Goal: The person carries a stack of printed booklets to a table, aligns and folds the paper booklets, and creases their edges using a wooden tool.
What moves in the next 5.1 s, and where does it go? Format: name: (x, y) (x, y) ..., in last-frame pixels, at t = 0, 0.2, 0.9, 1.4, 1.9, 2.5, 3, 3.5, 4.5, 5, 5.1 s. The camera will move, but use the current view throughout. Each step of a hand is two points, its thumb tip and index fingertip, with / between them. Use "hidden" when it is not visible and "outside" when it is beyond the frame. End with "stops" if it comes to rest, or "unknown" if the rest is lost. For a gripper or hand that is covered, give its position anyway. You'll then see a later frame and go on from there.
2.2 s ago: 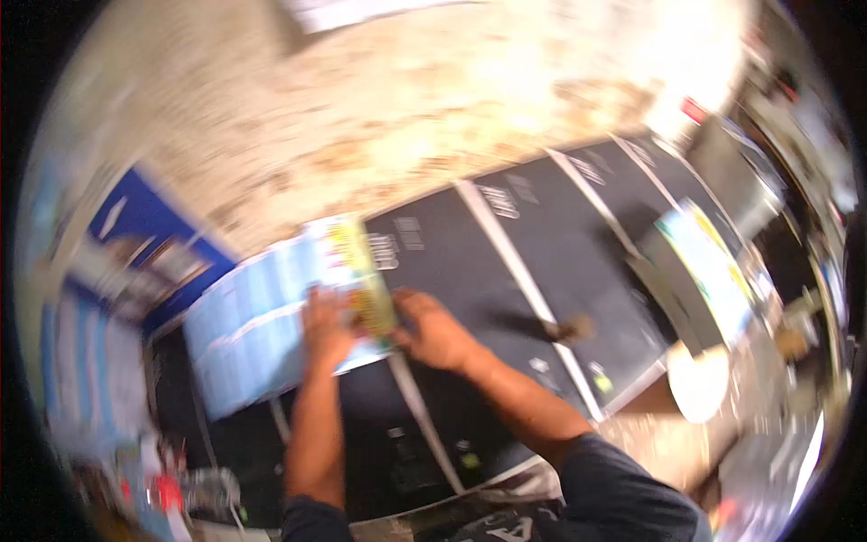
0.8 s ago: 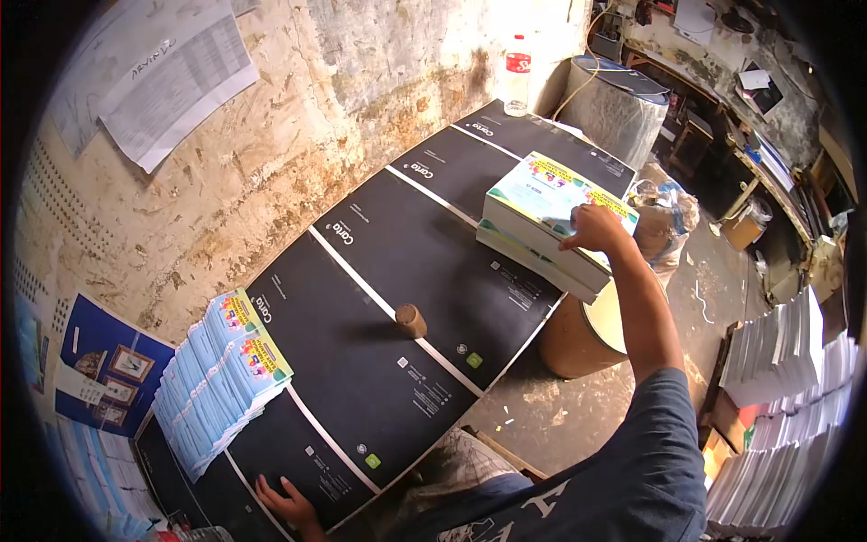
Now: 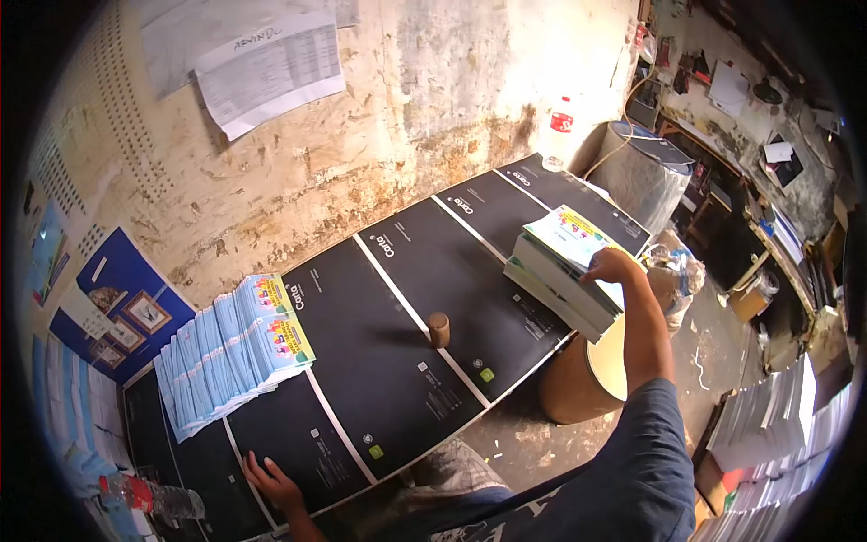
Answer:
bundle of printed booklet sheets: (574, 243) (579, 246) (339, 416) (322, 430) (341, 444) (380, 470) (383, 470) (378, 472) (379, 471) (367, 460) (362, 453)
left hand: (265, 462)/(251, 454) (266, 461)/(251, 452) (292, 469)/(264, 436) (286, 478)/(268, 459) (295, 487)/(294, 477) (329, 502)/(332, 496) (314, 512)/(301, 505) (329, 517)/(319, 502) (339, 516)/(321, 504) (326, 501)/(312, 501) (323, 493)/(309, 499)
right hand: (581, 281)/(593, 271) (584, 275)/(592, 267) (369, 390)/(358, 382) (380, 420)/(366, 374) (398, 429)/(400, 419) (465, 437)/(452, 426) (454, 446)/(435, 438) (459, 443)/(438, 436) (458, 444)/(439, 435) (435, 443)/(440, 428) (419, 439)/(443, 428)

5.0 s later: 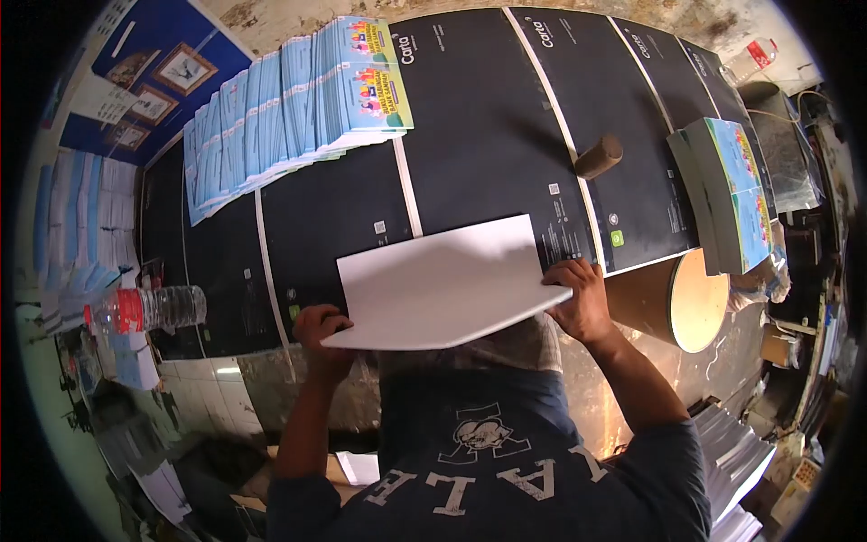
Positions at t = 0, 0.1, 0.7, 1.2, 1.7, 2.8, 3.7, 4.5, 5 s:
bundle of printed booklet sheets: (442, 289) (440, 277) (452, 258) (462, 255) (467, 255) (447, 256) (417, 266) (443, 260) (458, 260)
left hand: (364, 330)/(345, 325) (364, 318)/(341, 320) (373, 283)/(371, 226) (416, 269)/(463, 269) (406, 279)/(462, 267) (378, 282)/(411, 258) (402, 268)/(394, 242) (432, 272)/(419, 236) (434, 274)/(430, 240)
right hand: (538, 299)/(551, 281) (526, 287)/(554, 282) (514, 259)/(552, 275) (518, 254)/(549, 274) (520, 257)/(546, 276) (408, 280)/(427, 224) (417, 272)/(423, 230) (442, 266)/(443, 225) (454, 268)/(456, 227)

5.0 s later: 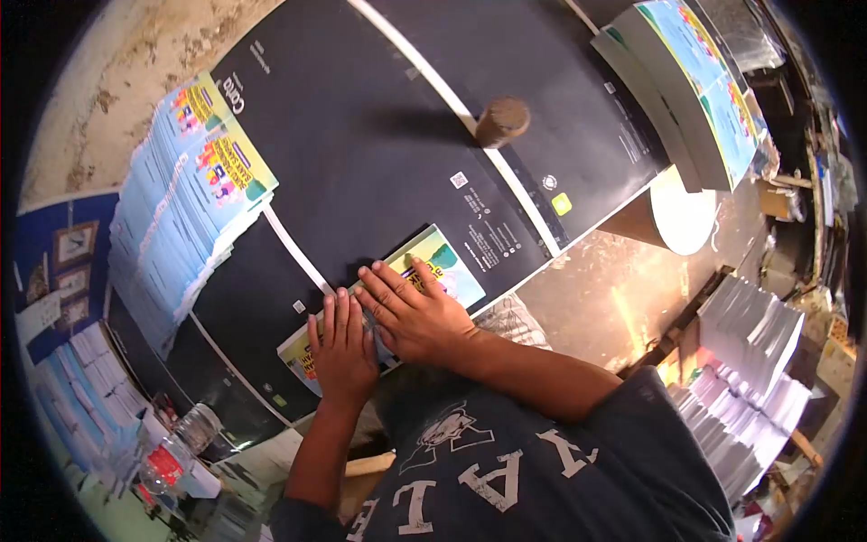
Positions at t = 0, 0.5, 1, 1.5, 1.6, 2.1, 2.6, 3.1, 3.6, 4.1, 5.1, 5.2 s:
bundle of printed booklet sheets: (383, 312) (387, 324) (367, 332) (359, 337) (360, 336) (356, 335) (362, 328) (377, 317) (387, 308) (394, 303) (374, 317) (373, 317)
wooden creasing tool: (501, 122) (501, 122) (483, 175) (386, 383) (356, 395) (347, 394) (326, 426) (408, 358) (404, 364) (447, 349) (475, 334) (459, 341)
left hand: (369, 331)/(349, 299) (361, 350)/(367, 302) (358, 352)/(366, 299) (351, 339)/(358, 303) (352, 335)/(359, 301) (352, 334)/(359, 302) (352, 330)/(360, 302) (348, 326)/(361, 300) (346, 308)/(395, 274) (347, 310)/(394, 275) (345, 329)/(389, 280) (343, 333)/(379, 288)
right hand: (380, 328)/(362, 286) (393, 328)/(382, 268) (481, 154)/(471, 165) (349, 415)/(364, 415) (326, 436)/(344, 436) (327, 442)/(335, 440) (312, 466)/(333, 462) (382, 406)/(410, 403) (392, 402)/(413, 391) (449, 373)/(479, 368) (469, 393)/(493, 391) (442, 394)/(467, 396)

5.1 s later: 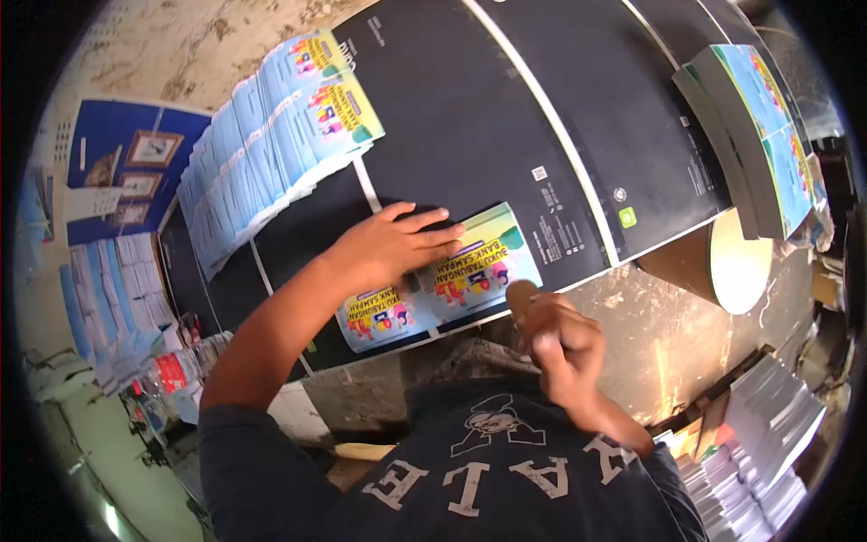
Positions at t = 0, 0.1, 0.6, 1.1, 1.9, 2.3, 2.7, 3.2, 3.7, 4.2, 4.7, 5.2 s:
bundle of printed booklet sheets: (433, 279) (429, 281) (411, 291) (403, 295) (400, 298) (402, 297) (402, 296) (402, 292) (405, 292) (401, 291) (405, 290) (423, 274)
wooden creasing tool: (528, 306) (506, 311) (414, 327) (392, 344) (343, 352) (341, 354) (351, 366) (333, 366) (366, 342) (363, 349) (342, 363) (411, 324)
left hand: (402, 285)/(457, 247) (399, 290)/(446, 253) (408, 290)/(421, 254) (408, 292)/(418, 255) (404, 291)/(412, 256) (405, 295)/(414, 258) (404, 295)/(413, 257) (404, 291)/(412, 255) (405, 292)/(415, 251) (403, 285)/(410, 250) (407, 293)/(415, 258) (411, 284)/(412, 251)
right hand: (512, 351)/(534, 360) (486, 347)/(508, 358) (408, 357)/(425, 366) (393, 384)/(402, 385) (351, 393)/(352, 395) (345, 396)/(348, 394) (353, 407)/(353, 401) (329, 404)/(336, 394) (362, 369)/(381, 371) (363, 398)/(368, 393) (340, 400)/(350, 392) (396, 359)/(406, 350)

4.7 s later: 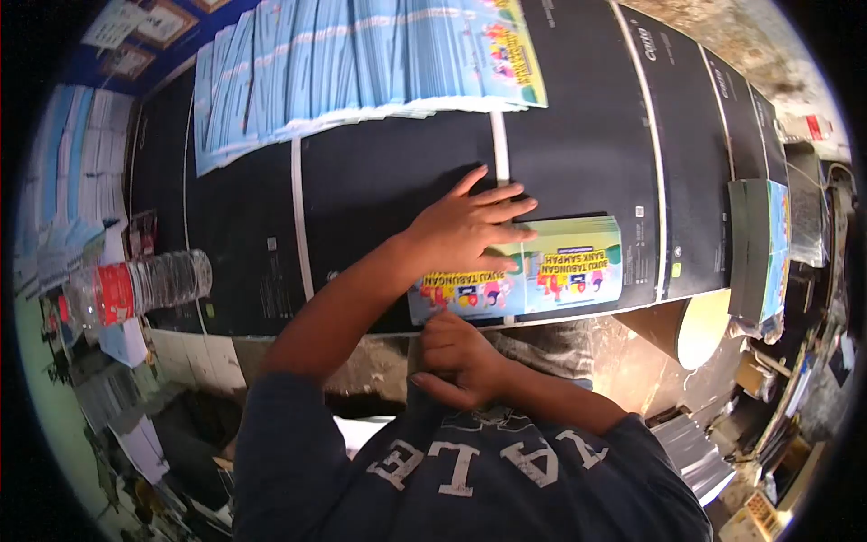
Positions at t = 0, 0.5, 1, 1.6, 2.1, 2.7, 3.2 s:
bundle of printed booklet sheets: (519, 271) (547, 261) (564, 262) (558, 268) (528, 289) (516, 272) (522, 273)
wooden creasing tool: (436, 340) (555, 311) (607, 319) (638, 317) (529, 336) (533, 332) (531, 328)
left hand: (511, 274)/(530, 241) (513, 266)/(526, 232) (513, 263)/(525, 231) (514, 265)/(528, 230) (434, 269)/(419, 229) (424, 281)/(409, 272) (425, 291)/(412, 279)
right hand: (425, 388)/(442, 378) (542, 347)/(542, 338) (616, 360)/(590, 344) (655, 347)/(629, 331) (550, 326)/(533, 337) (551, 323)/(532, 331) (532, 316)/(530, 327)

